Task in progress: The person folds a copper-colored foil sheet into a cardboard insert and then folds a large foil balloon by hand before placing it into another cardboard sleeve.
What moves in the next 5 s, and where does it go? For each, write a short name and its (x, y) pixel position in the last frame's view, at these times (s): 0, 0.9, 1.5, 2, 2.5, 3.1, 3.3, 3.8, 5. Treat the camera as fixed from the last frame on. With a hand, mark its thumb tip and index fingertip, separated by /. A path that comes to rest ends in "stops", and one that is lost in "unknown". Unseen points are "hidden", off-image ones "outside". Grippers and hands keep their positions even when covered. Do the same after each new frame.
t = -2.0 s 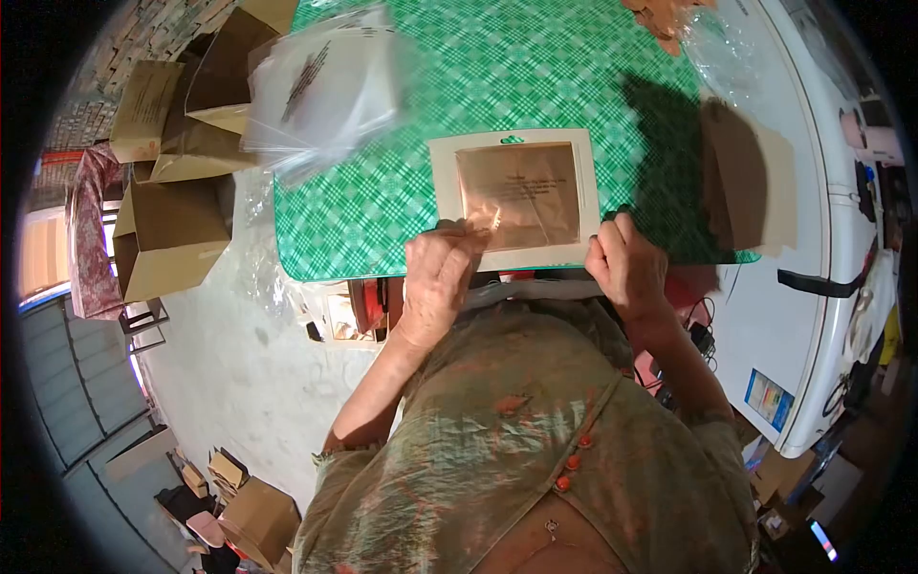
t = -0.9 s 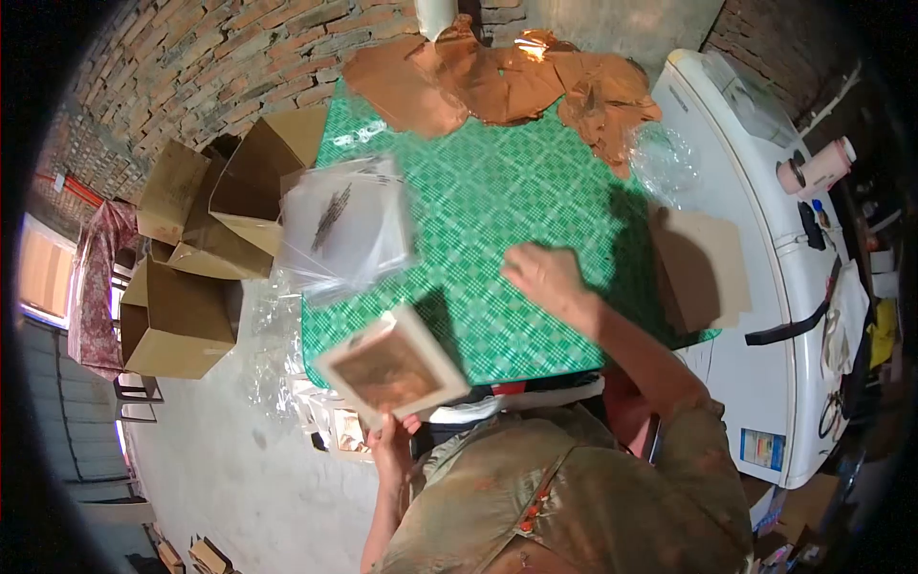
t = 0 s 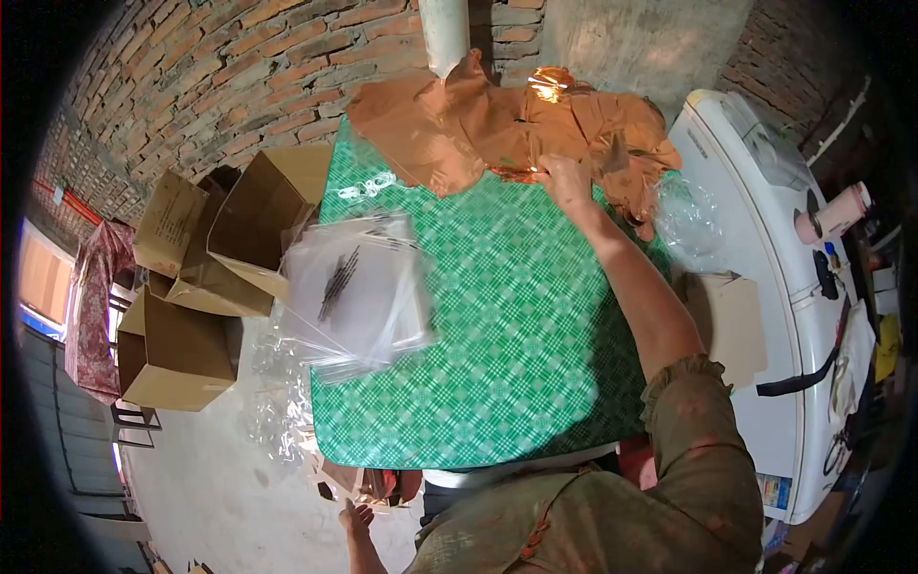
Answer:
copper foil letter A balloon: (526, 132) (535, 319) (534, 328) (526, 321) (521, 313) stops
left hand: (343, 492)/(353, 499) (463, 387)/(456, 356) (526, 386)/(510, 340) (510, 360)/(481, 314) (461, 240)/(447, 200) (452, 194)/(454, 179) (447, 186)/(447, 174) (435, 180)/(434, 170) (436, 178)/(432, 168)
right hand: (534, 176)/(542, 168) (570, 416)/(565, 404) (588, 344)/(603, 311) (596, 327)/(601, 303) (480, 193)/(471, 177) (466, 175)/(469, 175) (458, 166)/(463, 166) (462, 176)/(462, 168) (454, 165)/(461, 163)

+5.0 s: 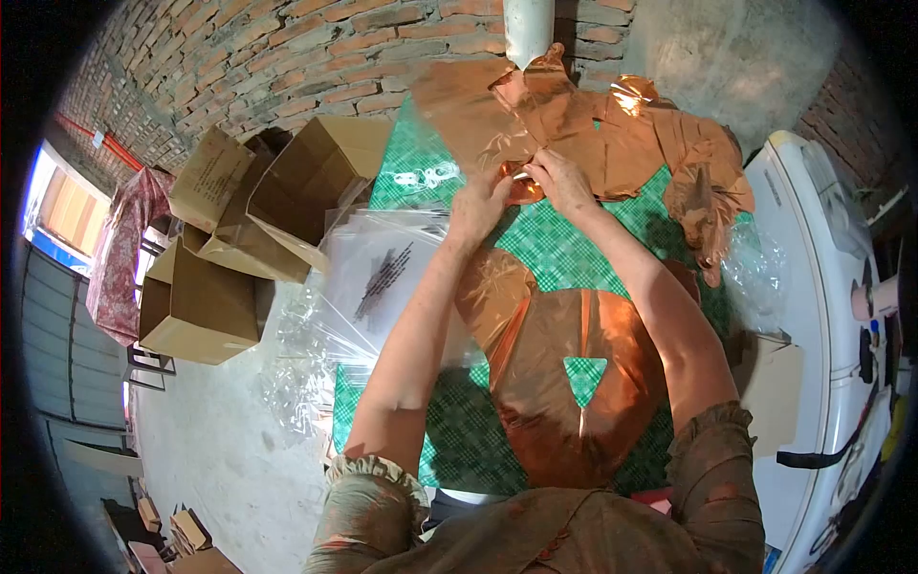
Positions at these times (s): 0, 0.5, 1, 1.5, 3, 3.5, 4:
large copper foil balloon: (485, 122) (482, 121) (484, 118) (490, 122) (208, 322) (193, 181) (520, 329)
left hand: (506, 180)/(503, 168) (502, 185)/(504, 172) (510, 168)/(508, 162) (472, 72)/(475, 69) (156, 289)/(159, 278) (126, 187)/(148, 154) unknown
right hand: (527, 168)/(535, 167) (528, 169)/(535, 167) (532, 205)/(527, 198) (531, 206)/(526, 195) (551, 239)/(545, 213) (629, 416)/(640, 382) (686, 404)/(676, 378)

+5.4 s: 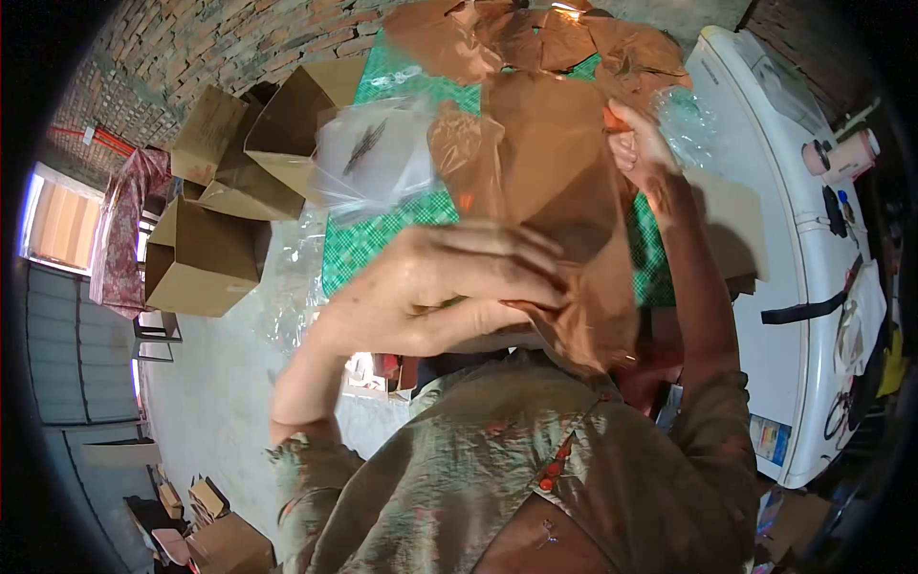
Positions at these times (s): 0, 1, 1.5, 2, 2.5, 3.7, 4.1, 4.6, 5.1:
large copper foil balloon: (562, 201) (563, 222) (563, 221) (567, 217) (566, 216) (557, 204) stops
left hand: (532, 318)/(552, 299) (486, 321)/(478, 281) (505, 318)/(491, 294) (499, 308)/(489, 294) (497, 305)/(489, 290) (503, 273)/(495, 241) (537, 264)/(531, 214) stops
right hand: (613, 104)/(612, 116) (613, 131)/(627, 145) (612, 128)/(618, 137) (612, 129)/(616, 139) (610, 133)/(611, 140) (604, 136)/(608, 144) (603, 138)/(604, 145) (615, 137)/(619, 145) (635, 140)/(656, 129)

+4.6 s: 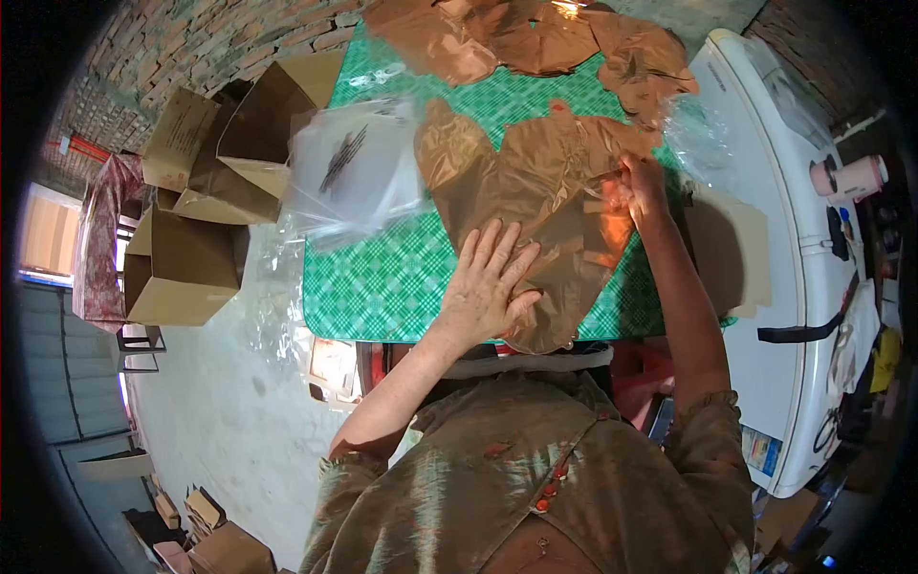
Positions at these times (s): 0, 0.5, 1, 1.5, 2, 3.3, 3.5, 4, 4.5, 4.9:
large copper foil balloon: (559, 222) (563, 222) (576, 212) stops
long copper foil balloon: (644, 69) (644, 69) (644, 69) (644, 69) (644, 69) (644, 69) (644, 69) (640, 83) (646, 86) (637, 88)
left hand: (538, 296)/(535, 244) (538, 296)/(537, 245) (538, 296)/(536, 245) (536, 298)/(535, 249) (537, 296)/(539, 247) (539, 300)/(535, 246) (540, 300)/(536, 241) (536, 298)/(527, 237) (527, 275)/(515, 210) (512, 281)/(501, 218)
right hand: (621, 150)/(626, 158) (643, 155)/(666, 143) (644, 372)/(640, 360) (521, 246)/(520, 195) (579, 158)/(587, 128) (606, 122)/(626, 103) (621, 77)/(642, 70) (627, 45)/(635, 52) (631, 54)/(634, 43) (621, 57)/(611, 58)

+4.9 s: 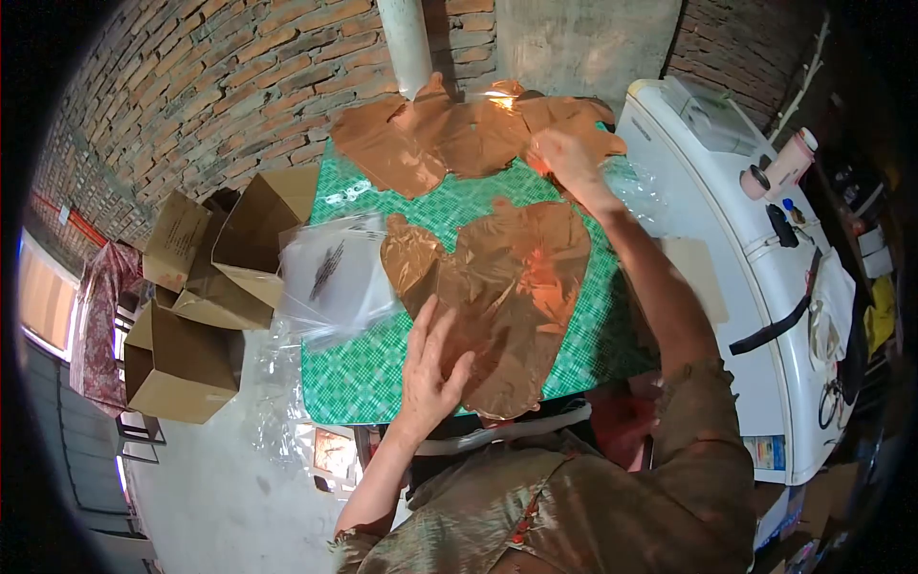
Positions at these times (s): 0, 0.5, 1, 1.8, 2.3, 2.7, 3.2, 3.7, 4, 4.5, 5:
long copper foil balloon: (559, 169) (493, 347) (521, 398) (462, 471) (454, 460) (460, 414) (438, 353) (439, 371) (415, 331) (513, 329) (520, 335)
left hand: (469, 356)/(450, 307) (454, 296)/(471, 272) (515, 483)/(561, 459) (429, 469)/(425, 450) (439, 443)/(431, 427) (434, 409)/(435, 388) (388, 358)/(378, 343) (298, 292)/(320, 261) (242, 282)/(251, 266) (445, 424)/(452, 443) (489, 419)/(505, 431)
right hand: (537, 149)/(530, 151) (499, 433)/(481, 382) (553, 483)/(520, 422) (501, 477)/(476, 433) (462, 467)/(456, 440) (465, 411)/(468, 405) (479, 341)/(491, 322) (490, 377)/(494, 341) (554, 309)/(546, 291) (550, 191)/(563, 192) (510, 213)/(514, 211)

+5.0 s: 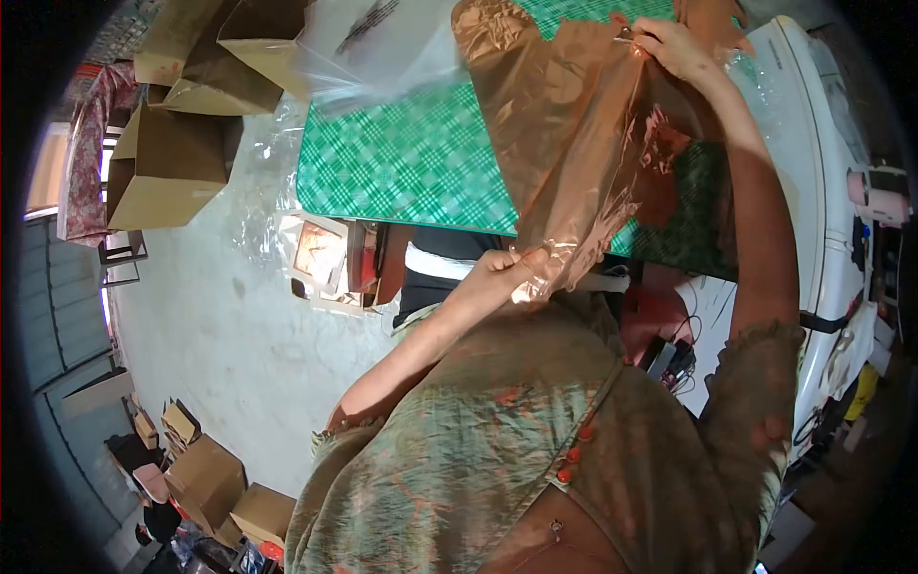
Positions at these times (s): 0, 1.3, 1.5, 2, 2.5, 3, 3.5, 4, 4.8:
long copper foil balloon: (610, 165) (605, 149) (607, 153) (604, 154) (609, 151) (600, 144) (594, 146) (586, 165) (583, 159)
left hand: (545, 254)/(553, 276) (540, 252)/(546, 269) (516, 259)/(510, 255) (512, 245)/(518, 220) (520, 236)/(522, 220) (519, 238)/(522, 222) (517, 238)/(516, 227) (519, 236)/(522, 222) (521, 237)/(525, 216)
right hand: (635, 33)/(639, 34) (626, 26)/(622, 22) (625, 26)/(622, 23) (620, 24)/(618, 21) (614, 22)/(613, 17) (602, 13)/(600, 7) (595, 23)/(592, 9) (574, 86)/(570, 66) (577, 79)/(556, 56)

